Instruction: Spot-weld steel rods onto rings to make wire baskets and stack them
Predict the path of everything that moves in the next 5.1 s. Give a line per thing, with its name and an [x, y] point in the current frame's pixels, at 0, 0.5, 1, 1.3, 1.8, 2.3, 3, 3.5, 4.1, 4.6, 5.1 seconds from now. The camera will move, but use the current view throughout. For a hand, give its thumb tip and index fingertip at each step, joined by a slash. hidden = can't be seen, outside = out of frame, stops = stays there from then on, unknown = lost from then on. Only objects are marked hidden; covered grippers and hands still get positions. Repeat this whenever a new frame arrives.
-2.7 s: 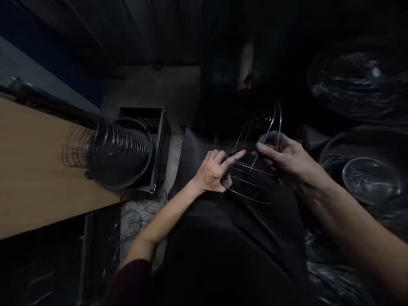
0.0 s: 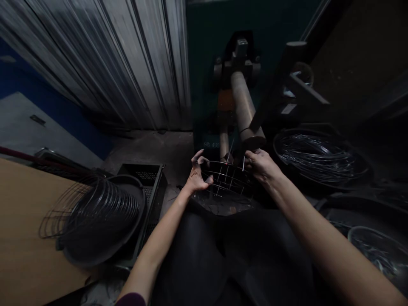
round wire basket: [227, 178] [223, 178] [224, 179] [231, 186] [242, 216] outside [253, 295] [249, 272] [236, 262] [240, 262] [250, 263]
left hand: [215, 177]/[205, 154] [214, 174]/[200, 152] [212, 174]/[199, 150] [215, 194]/[209, 161] [243, 208]/[245, 211] [227, 207]/[228, 208] [227, 185]/[227, 182] [227, 167]/[226, 166] [220, 167]/[220, 167] [222, 167]/[222, 168] [203, 193]/[205, 191]
right hand: [236, 147]/[247, 151] [230, 144]/[240, 148] [230, 146]/[241, 148] [246, 138]/[253, 144] [265, 234]/[253, 224] [283, 226]/[273, 215] [260, 191]/[243, 177] [254, 172]/[242, 164] [243, 169]/[241, 167] [246, 169]/[246, 170] [280, 190]/[274, 193]

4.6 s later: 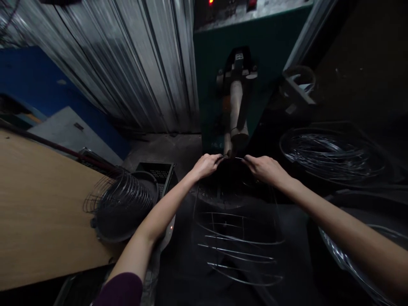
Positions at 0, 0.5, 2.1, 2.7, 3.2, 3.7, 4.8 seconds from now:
round wire basket: [237, 238] [243, 236] hidden [209, 178] [207, 177] [207, 180] [215, 193]
left hand: [223, 160]/[224, 162] [205, 179]/[208, 180] unknown
right hand: [244, 162]/[246, 164] [270, 178]/[268, 182] [261, 184]/[265, 188] [238, 166]/[243, 168] [237, 165]/[241, 166] [239, 165]/[241, 166] [231, 188]/[229, 192]

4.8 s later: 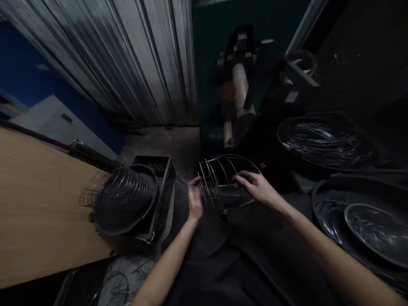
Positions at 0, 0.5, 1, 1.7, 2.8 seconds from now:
round wire basket: [220, 180] [224, 176] [227, 173] [217, 168] [212, 164]
right hand: [236, 174]/[234, 179] [338, 211]/[331, 207] [362, 228]/[371, 230] [305, 178]/[309, 178] [239, 150]/[245, 152]

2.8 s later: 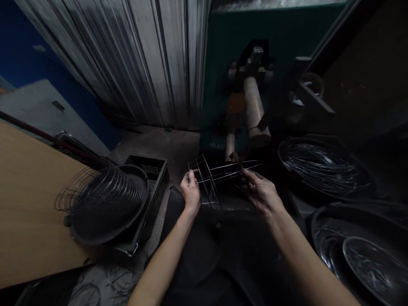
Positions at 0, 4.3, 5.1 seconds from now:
round wire basket: hidden [248, 250] [257, 220]
left hand: [192, 169]/[197, 171] [340, 290]/[344, 295] [238, 212]/[235, 184]
right hand: [240, 169]/[246, 172] [379, 209]/[349, 219] [253, 169]/[254, 172]

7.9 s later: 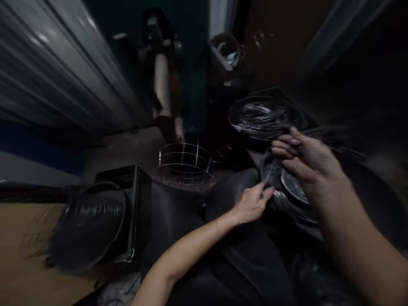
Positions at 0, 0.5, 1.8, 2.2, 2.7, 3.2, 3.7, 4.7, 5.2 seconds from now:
round wire basket: [185, 165] [185, 162] [184, 163] [207, 191] [193, 212] [195, 207] [192, 205] [204, 203] [190, 165]
curved steel rod: [270, 166] [196, 127] [189, 151] hidden hidden hidden hidden hidden hidden
left hand: [277, 188]/[279, 191] [167, 171]/[154, 141] [166, 158]/[151, 137] [193, 222]/[203, 209] [174, 199]/[176, 180] [196, 192]/[202, 196] [195, 192]/[202, 187] [187, 214]/[196, 199] [179, 176]/[176, 156]
right hand: [282, 125]/[298, 140] [188, 123]/[193, 126] [174, 124]/[180, 126] [203, 159]/[212, 156] [209, 166]/[205, 166] [191, 173]/[179, 165] [199, 188]/[190, 174] [190, 174]/[197, 175] [177, 144]/[188, 144]

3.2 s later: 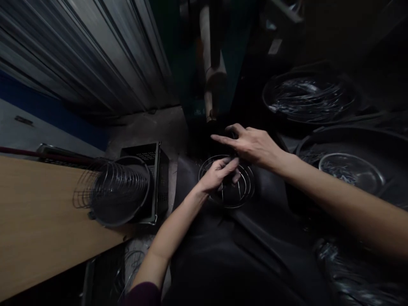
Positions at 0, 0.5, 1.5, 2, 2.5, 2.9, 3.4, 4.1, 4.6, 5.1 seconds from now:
round wire basket: [227, 181] [223, 179] [230, 181] [223, 140] [218, 133] [218, 133] [218, 134] [212, 135] [210, 134] [225, 147]
left hand: [243, 161]/[240, 169] [238, 162]/[240, 160] [212, 189]/[222, 176] [211, 150]/[211, 128] [208, 138]/[206, 121] [208, 135]/[206, 119] [205, 135]/[200, 114] [200, 134]/[187, 111] [199, 131]/[186, 108] [202, 154]/[202, 135]
right hand: [229, 145]/[216, 137] [236, 162]/[229, 146] [224, 148]/[230, 150] [219, 112]/[227, 115] [213, 106]/[224, 106] [212, 106]/[225, 104] [220, 96]/[228, 100] [210, 97]/[219, 101] [208, 95]/[218, 98] [228, 117]/[229, 126]

